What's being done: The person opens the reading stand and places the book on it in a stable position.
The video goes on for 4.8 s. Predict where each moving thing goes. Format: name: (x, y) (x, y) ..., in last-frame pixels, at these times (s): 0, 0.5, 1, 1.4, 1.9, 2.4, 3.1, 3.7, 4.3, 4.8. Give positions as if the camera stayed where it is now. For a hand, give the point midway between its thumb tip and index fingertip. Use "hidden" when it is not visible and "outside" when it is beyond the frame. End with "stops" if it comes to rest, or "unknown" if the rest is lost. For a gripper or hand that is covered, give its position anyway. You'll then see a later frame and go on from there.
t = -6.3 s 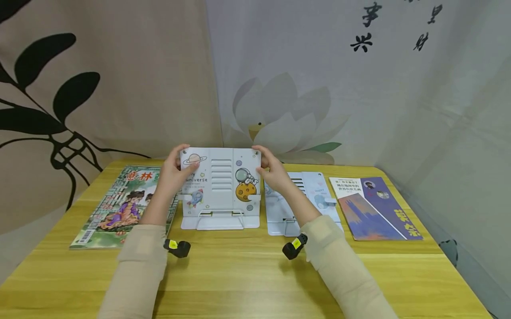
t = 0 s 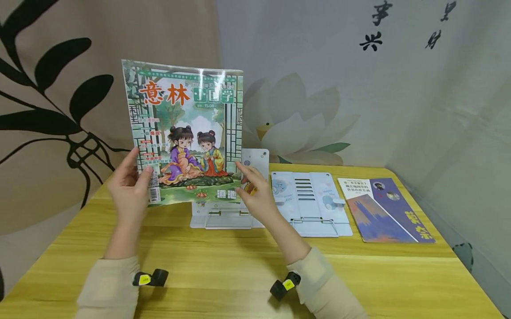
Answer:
green illustrated magazine: (187, 138) (188, 136) (189, 135) (191, 140) (190, 148) (190, 158) (192, 174) stops
left hand: (140, 157) (140, 158) (142, 156) (141, 156) (144, 164) (142, 170) (145, 175) (137, 161) (211, 168) (256, 200)
right hand: (231, 175) (229, 170) (230, 168) (229, 169) (228, 174) (229, 174) (230, 177) (238, 170) (272, 182) (298, 202)

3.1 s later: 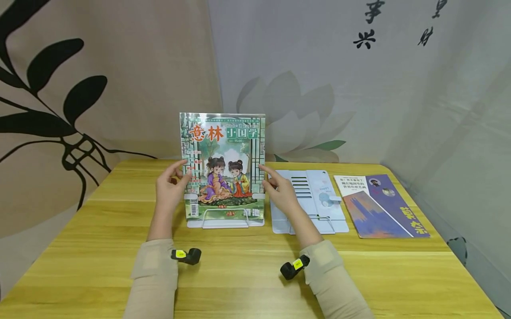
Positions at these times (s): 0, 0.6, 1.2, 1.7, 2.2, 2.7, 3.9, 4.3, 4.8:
left hand: (185, 167) (180, 156) (239, 167) (277, 196) (287, 217) (287, 222) (290, 217) (286, 198) (284, 191)
right hand: (256, 172) (263, 167) (294, 182) (317, 201) (325, 218) (324, 220) (327, 221) (331, 199) (327, 193)

